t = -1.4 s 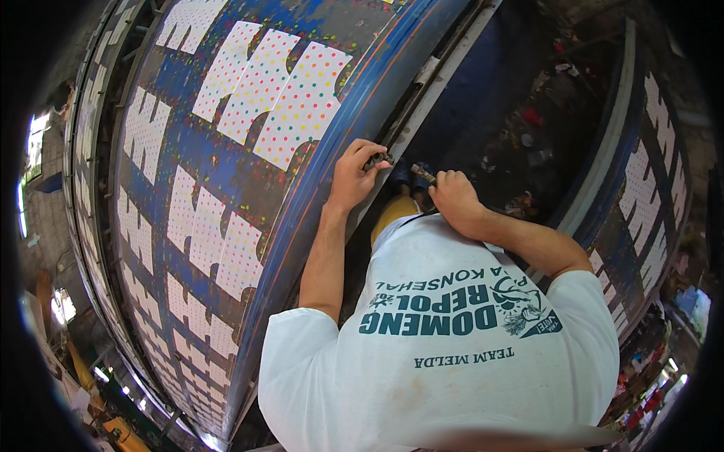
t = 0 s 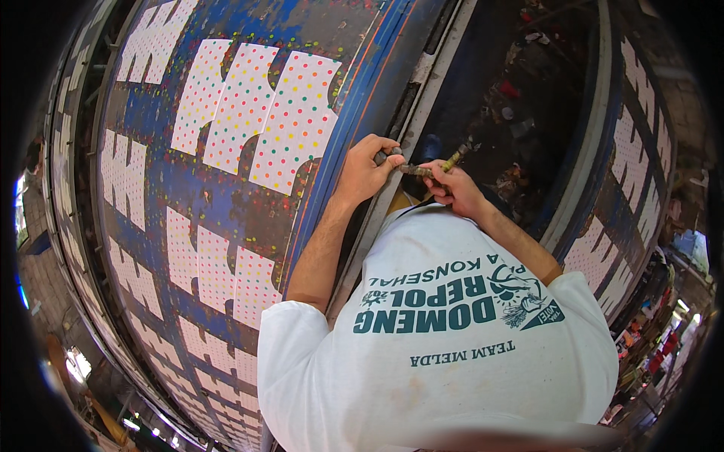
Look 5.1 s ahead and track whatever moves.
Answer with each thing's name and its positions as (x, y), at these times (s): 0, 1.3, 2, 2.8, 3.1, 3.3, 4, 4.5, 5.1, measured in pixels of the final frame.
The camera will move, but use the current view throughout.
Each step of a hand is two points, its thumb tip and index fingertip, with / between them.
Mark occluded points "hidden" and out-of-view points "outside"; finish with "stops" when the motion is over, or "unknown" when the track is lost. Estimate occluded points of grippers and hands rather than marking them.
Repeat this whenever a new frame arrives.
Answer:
T-handle socket wrench: (436, 168) (493, 90) (489, 20) (486, 19) (491, 23) (506, 25) outside outside outside
bunch of small metal clamps: (387, 156) (368, 116) outside outside outside outside outside (206, 7) (215, 7)
left hand: (402, 159)/(396, 148) (332, 115)/(339, 109) (459, 1)/outside (457, 5)/outside (459, 6)/outside outside (276, 18)/(283, 18) (217, 17)/(201, 29) (231, 25)/(188, 36)
right hand: (435, 168)/(421, 168) (500, 82)/(490, 82) (485, 14)/(487, 18) (477, 15)/(471, 18) (484, 21)/(473, 10) (495, 20)/(485, 7) outside outside outside

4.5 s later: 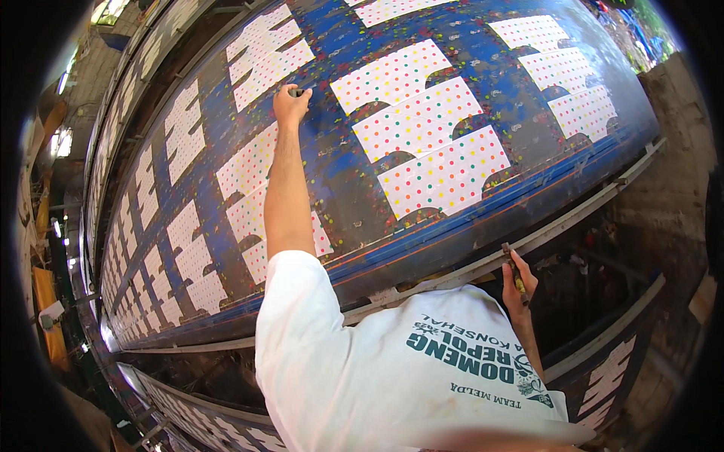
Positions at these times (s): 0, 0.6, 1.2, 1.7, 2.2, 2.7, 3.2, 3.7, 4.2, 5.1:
T-handle socket wrench: (516, 272) (518, 267) (553, 263) (536, 281) (560, 260) (615, 216) (602, 205) (612, 207) (621, 231) (580, 208)
small metal clamp: hidden hidden hidden hidden (625, 185) (625, 185) (617, 178) (616, 178) (610, 164) (315, 113)
left hand: (312, 93)/(297, 89) (317, 111)/(283, 87) (325, 109)/(275, 98) (315, 94)/(297, 83) (313, 77)/(283, 73) (590, 178)/(595, 164) (604, 177)/(607, 168) (597, 177)/(609, 170) (597, 159)/(593, 153) (305, 115)/(310, 118)
right hand: (506, 264)/(514, 252) (509, 262)/(514, 248) (546, 259)/(551, 248) (527, 274)/(534, 263) (555, 251)/(558, 243) (617, 207)/(611, 206) (605, 199)/(604, 203) (607, 207)/(612, 200) (621, 225)/(619, 221) (579, 203)/(574, 199)

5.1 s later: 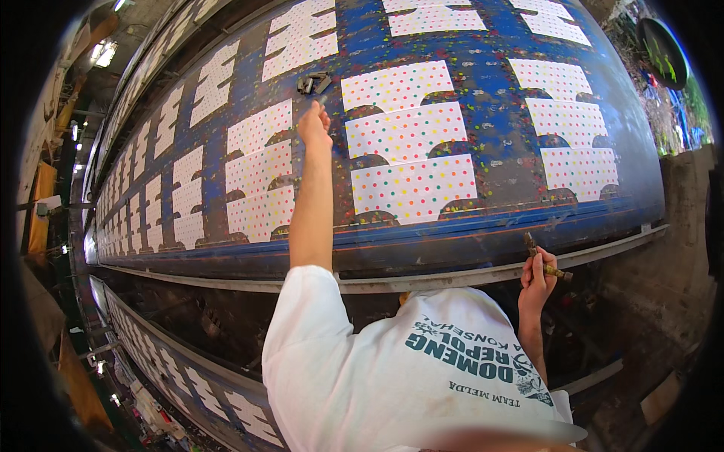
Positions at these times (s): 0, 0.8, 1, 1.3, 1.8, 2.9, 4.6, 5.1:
T-handle socket wrench: (540, 261) (561, 269) (589, 281) (614, 310) (635, 296) (682, 202) (625, 34) (597, 2)
left hand: (314, 101)/(318, 104) (453, 149)/(452, 151) (576, 254)/(581, 252) (615, 295)/(619, 293) (637, 277)/(641, 272) (680, 197)/(677, 187) (615, 30)/(617, 37) outside/(592, 5)
right hand: (540, 255)/(536, 250) (558, 265)/(557, 258) (589, 278)/(586, 273) (617, 306)/(612, 301) (633, 294)/(636, 285) (682, 202)/(679, 196) (626, 32)/(623, 35) (598, 1)/(593, 1)

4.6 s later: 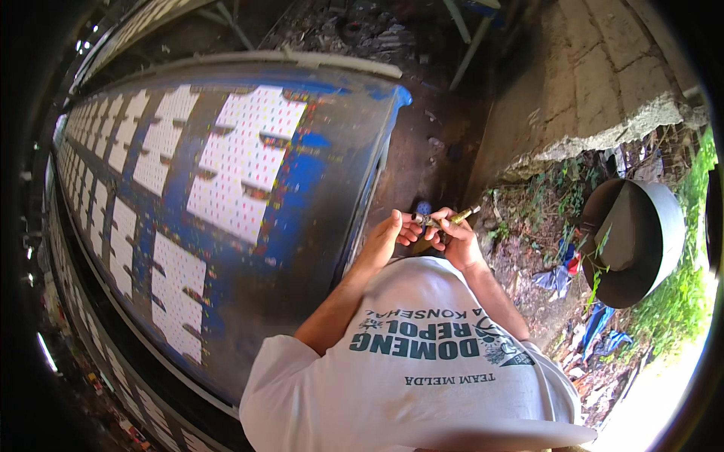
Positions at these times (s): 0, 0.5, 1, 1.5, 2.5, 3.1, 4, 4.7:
T-handle socket wrench: (441, 223) (468, 129) (455, 40) (396, 43) (302, 51) (304, 51) (305, 54) (300, 43)
left hand: (393, 212)/(415, 220) (437, 123)/(443, 132) (417, 24)/(422, 29) (352, 43)/(355, 48) (289, 52)/(282, 57) (296, 60)/(286, 60) (300, 66)/(287, 59) (285, 53)/(282, 61)
right hand: (443, 221)/(434, 221) (472, 126)/(459, 123) (461, 36)/(450, 37) (391, 40)/(394, 42) (298, 52)/(303, 52) (299, 53)/(306, 47) (299, 56)/(305, 51) (306, 44)/(295, 43)

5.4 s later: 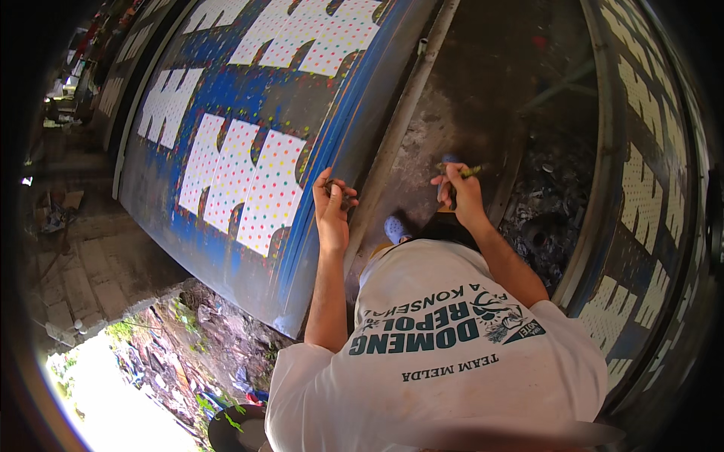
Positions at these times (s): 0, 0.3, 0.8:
T-handle socket wrench: (455, 175) (476, 109) (453, 75)
small metal clamp: (340, 194) (356, 147) (395, 60)
left hand: (334, 186)/(330, 170) (368, 144)/(345, 126) (409, 60)/(399, 57)
right hand: (450, 164)/(444, 168) (472, 93)/(466, 99) (446, 65)/(445, 74)

